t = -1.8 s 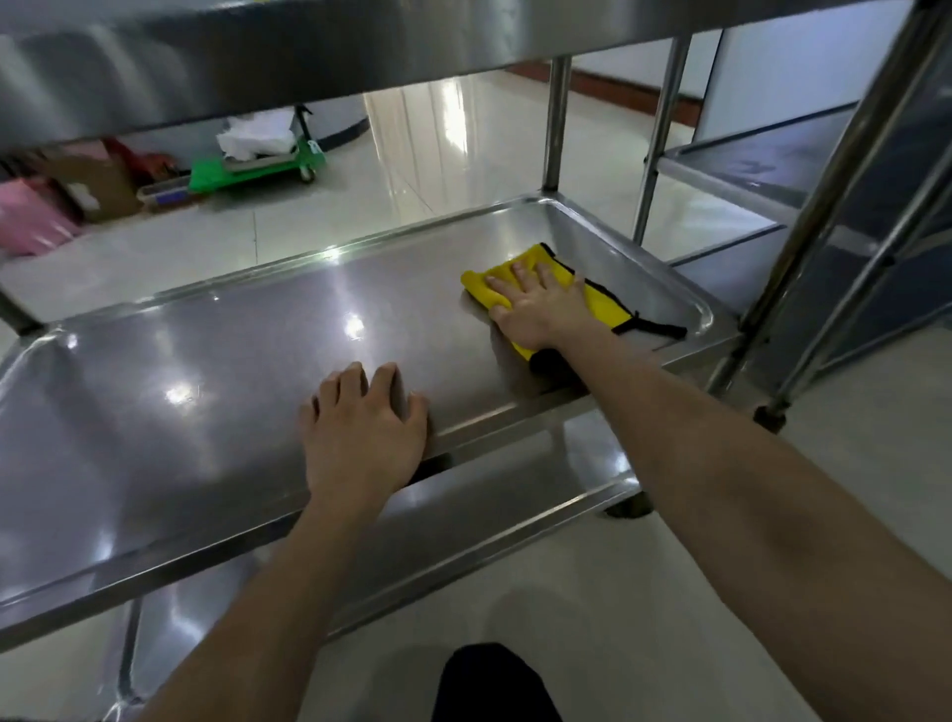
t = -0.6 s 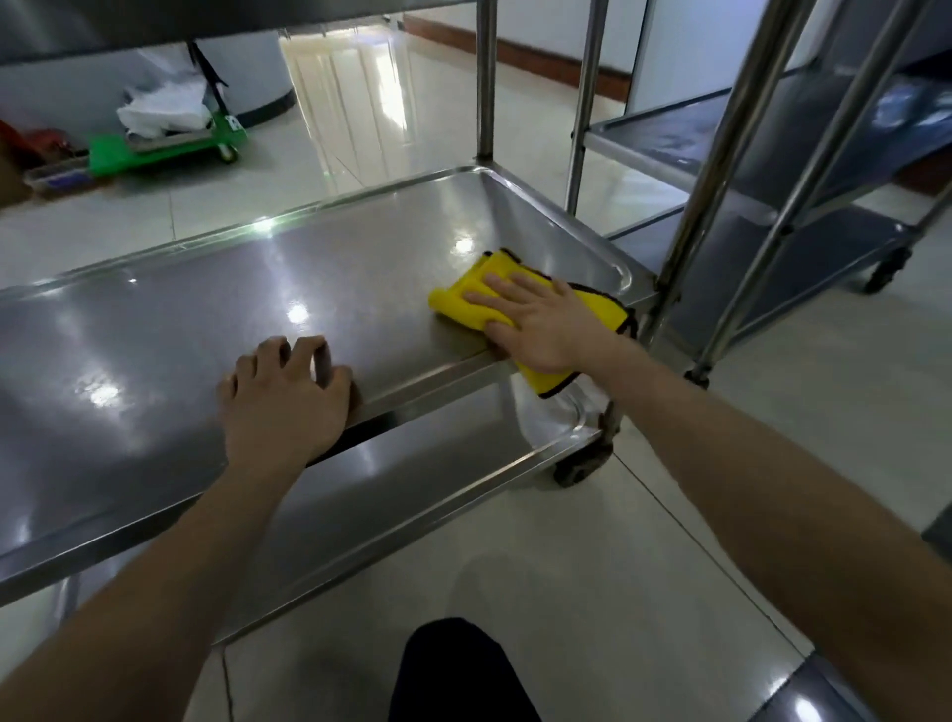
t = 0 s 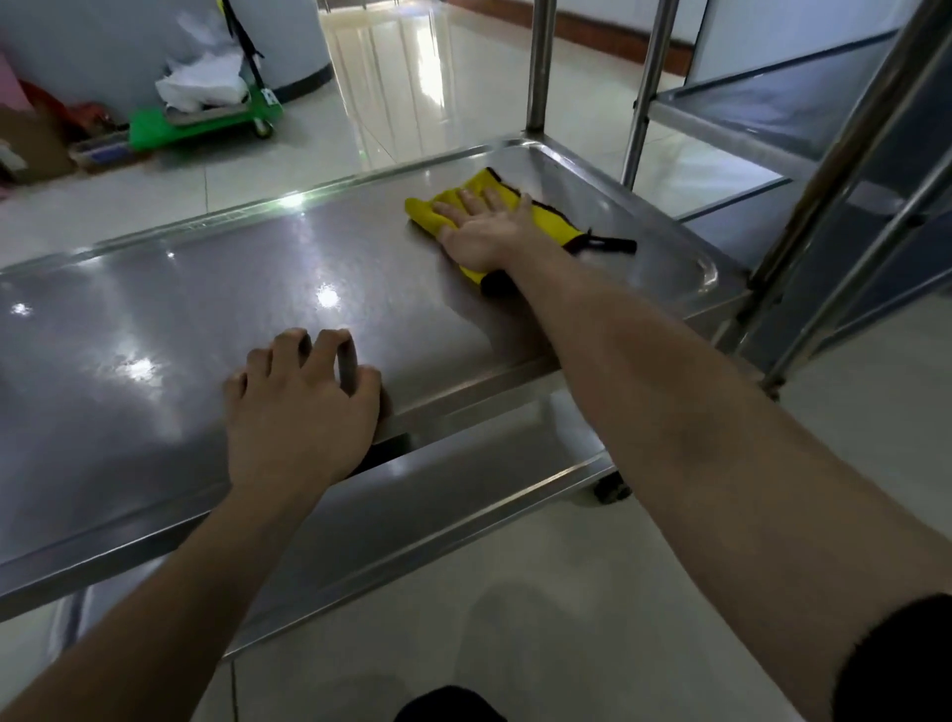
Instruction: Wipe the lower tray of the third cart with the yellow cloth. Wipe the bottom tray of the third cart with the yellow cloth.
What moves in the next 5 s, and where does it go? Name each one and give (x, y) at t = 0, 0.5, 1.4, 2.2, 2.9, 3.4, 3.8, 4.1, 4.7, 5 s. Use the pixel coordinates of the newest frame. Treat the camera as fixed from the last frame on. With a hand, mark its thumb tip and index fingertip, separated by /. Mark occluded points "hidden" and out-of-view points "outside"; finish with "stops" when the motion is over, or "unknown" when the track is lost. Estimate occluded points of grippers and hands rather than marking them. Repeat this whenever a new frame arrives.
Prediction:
yellow cloth with black trim: (491, 226) (605, 273) (532, 343) (439, 379) (44, 550) (149, 479) outside (94, 719) (192, 652) (197, 616)
left hand: (359, 368)/(340, 343) (364, 377)/(345, 352) (350, 358)/(349, 348) outside outside outside outside outside (120, 655)/(123, 632) (136, 635)/(136, 596)
right hand: (441, 226)/(440, 204) (565, 279)/(546, 247) (472, 363)/(446, 321) (356, 391)/(366, 344) outside (214, 529)/(169, 474) (80, 573)/(59, 526) (160, 636)/(191, 601) (242, 575)/(266, 549) (241, 590)/(257, 540)

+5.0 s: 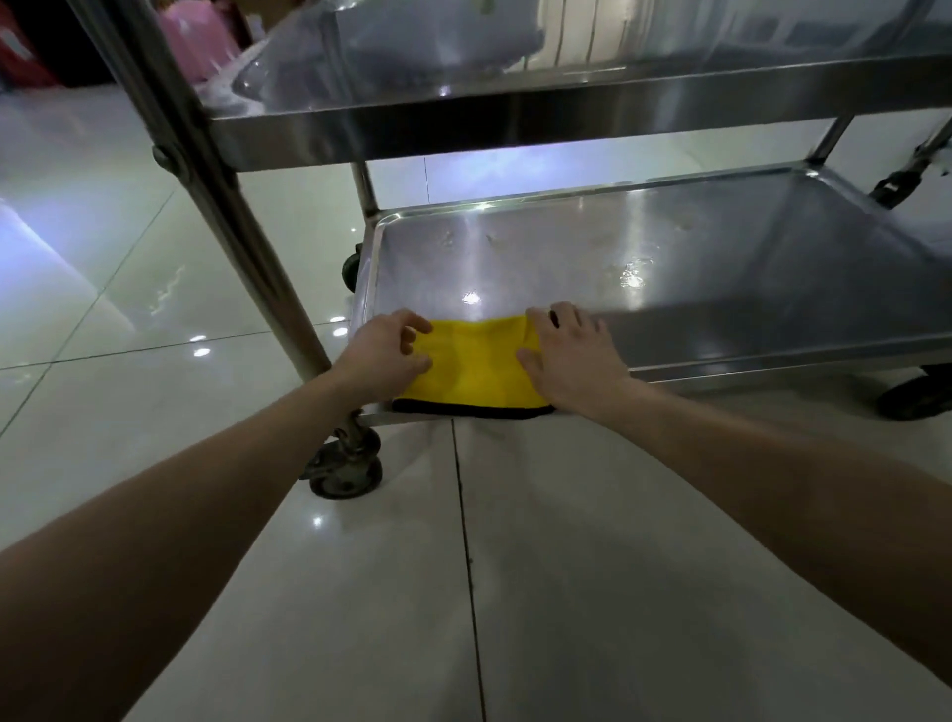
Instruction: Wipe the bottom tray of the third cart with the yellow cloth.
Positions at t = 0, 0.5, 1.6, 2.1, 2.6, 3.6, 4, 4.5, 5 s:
yellow cloth with black trim: (476, 365) (482, 363) (493, 279) (420, 349) (631, 308) (527, 355) (539, 353) (719, 301) (648, 327)
left hand: (428, 359)/(427, 330) (450, 428)/(424, 436) (321, 320)/(322, 345) (321, 321)/(316, 338) (323, 313)/(324, 326) (335, 312)/(279, 359) (481, 336)/(470, 322) (548, 334)/(532, 325) (530, 327)/(533, 324)
right hand: (526, 352)/(539, 316) (461, 374)/(452, 340) (454, 286)/(465, 259) (378, 371)/(376, 332) (575, 305)/(601, 279) (515, 384)/(486, 356) (516, 376)/(498, 346) (681, 307)/(673, 273) (626, 357)/(597, 323)

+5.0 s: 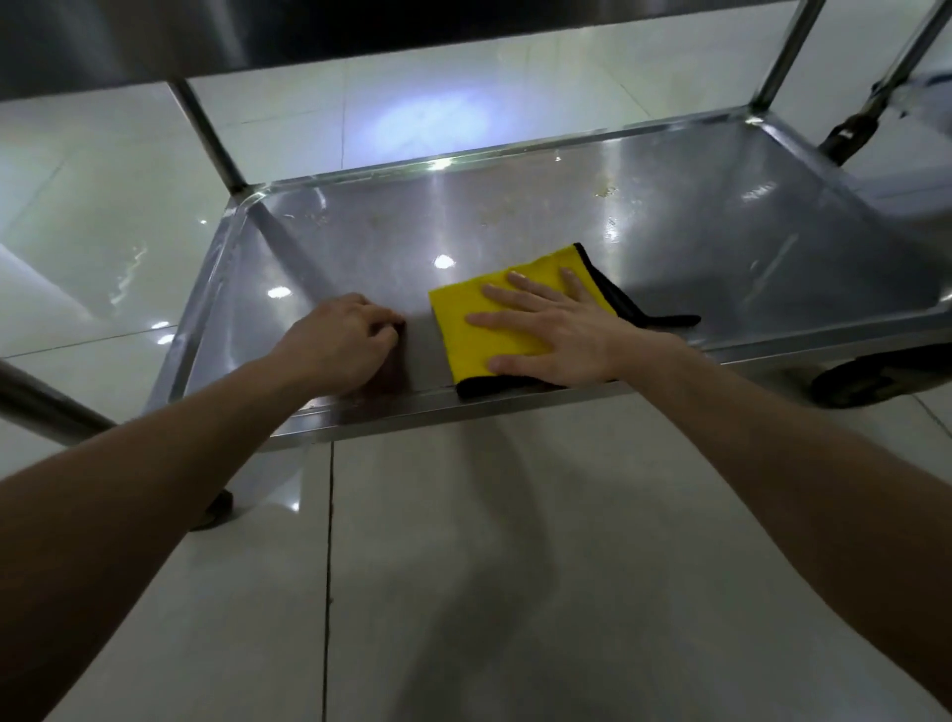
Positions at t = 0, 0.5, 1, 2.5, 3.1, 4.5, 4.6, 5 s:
yellow cloth with black trim: (524, 320) (644, 312) (817, 252) (715, 269) (636, 267) (364, 339) (354, 343) (306, 294)
left hand: (388, 324)/(403, 318) (535, 319)/(544, 288) (616, 334)/(615, 277) (618, 334)/(601, 266) (445, 337)/(398, 308) (256, 478)/(217, 459) (217, 511)/(162, 514) (90, 434)/(82, 407)
right hand: (490, 360)/(472, 314) (603, 333)/(597, 284) (779, 257)/(774, 224) (671, 290)/(664, 247) (584, 282)/(587, 240) (301, 379)/(310, 325) (291, 384)/(294, 330) (238, 326)/(256, 281)

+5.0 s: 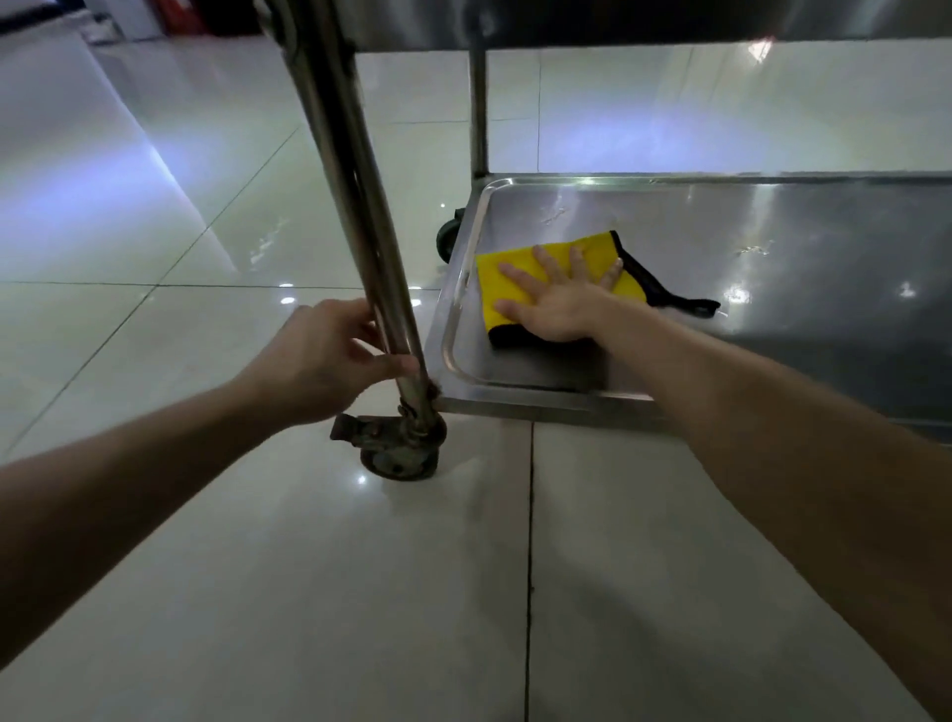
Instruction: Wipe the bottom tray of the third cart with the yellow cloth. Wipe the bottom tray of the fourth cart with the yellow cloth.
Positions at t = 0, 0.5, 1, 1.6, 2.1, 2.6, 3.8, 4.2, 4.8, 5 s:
yellow cloth with black trim: (556, 284) (528, 365) (567, 410) (215, 288) outside hidden hidden outside outside outside
left hand: (424, 368)/(408, 342) (417, 366)/(407, 350) (387, 445)/(406, 350) (250, 193)/(179, 272) outside unknown
right hand: (495, 301)/(506, 263) (502, 437)/(473, 366) (563, 389)/(477, 369) (190, 349)/(265, 290) outside unknown

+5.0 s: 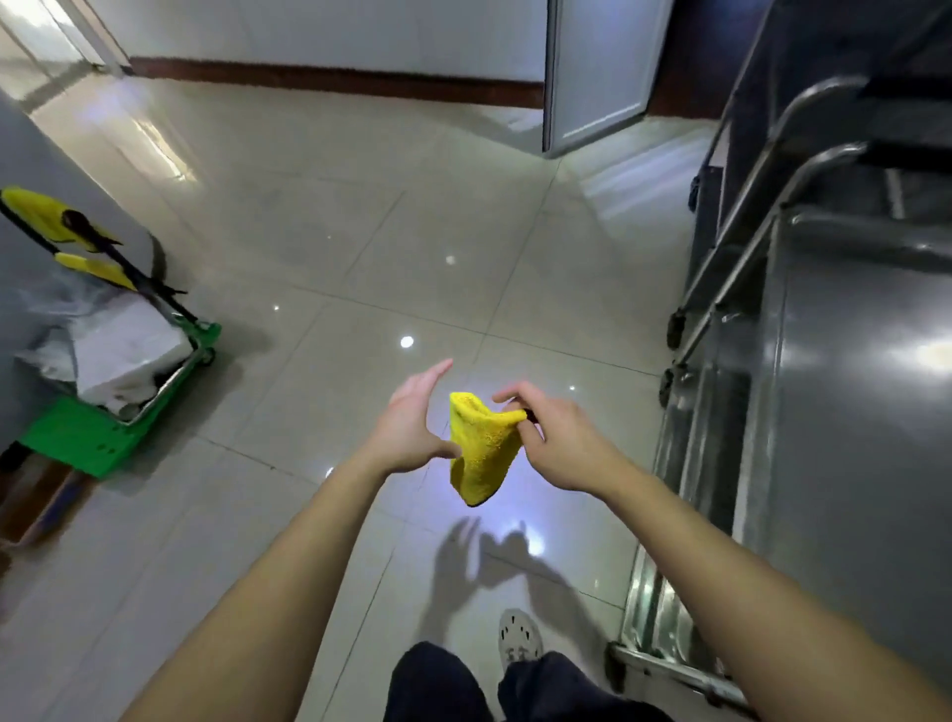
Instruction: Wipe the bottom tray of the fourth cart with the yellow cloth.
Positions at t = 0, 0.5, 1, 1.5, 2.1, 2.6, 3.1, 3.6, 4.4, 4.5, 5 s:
yellow cloth with black trim: (482, 444) (581, 313) (646, 273) (679, 275) (658, 355) (657, 405) (684, 419) (688, 428) (720, 409) (706, 408) (745, 432)
left hand: (458, 458)/(452, 369) (569, 292)/(563, 290) (640, 264)/(650, 264) (633, 298)/(672, 297) (659, 333)/(669, 327) (659, 385)/(671, 390) (679, 364)/(680, 352) (718, 347)/(712, 349) (716, 345)/(714, 340) stops
right hand: (531, 422)/(502, 403) (593, 323)/(617, 304) (640, 273)/(662, 281) (674, 276)/(683, 273) (669, 365)/(660, 383) (660, 426)/(674, 438) (673, 409)/(690, 422) (684, 408)/(707, 428) (709, 389)/(737, 402) (695, 389)/(721, 400) (733, 408)/(763, 427)

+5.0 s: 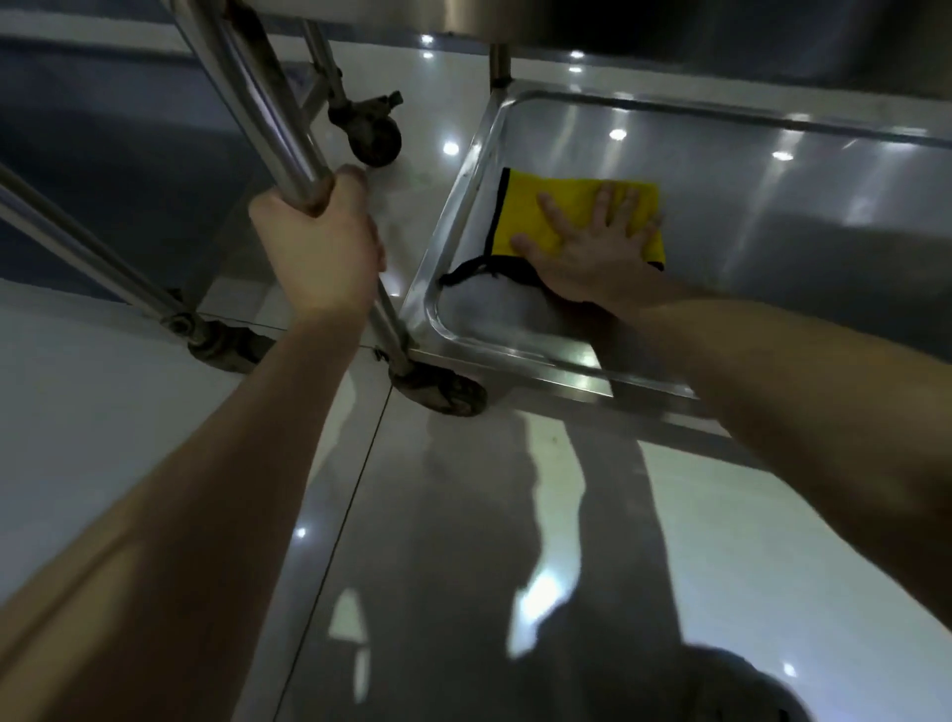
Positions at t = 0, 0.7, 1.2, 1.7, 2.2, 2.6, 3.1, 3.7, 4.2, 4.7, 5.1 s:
yellow cloth with black trim: (577, 226) (506, 296) (749, 338) (771, 333) (609, 194) (733, 346) (687, 362) outside (863, 221) outside outside
left hand: (353, 189)/(334, 204) (346, 178)/(345, 199) (407, 249)/(342, 277) (571, 353)/(561, 320) (567, 358)/(561, 321) (568, 358)/(558, 332) (558, 348)/(553, 319) (747, 343)/(725, 304) (757, 340)/(732, 323) (751, 331)/(726, 323) (940, 373)/(908, 343)
right hand: (519, 238)/(553, 196) (468, 331)/(462, 276) (691, 351)/(715, 296) (707, 357)/(724, 289) (549, 219)/(567, 172) (690, 385)/(684, 319) (618, 407)/(639, 325) (919, 415)/(909, 341) (796, 224)/(809, 184) outside/(948, 374) outside

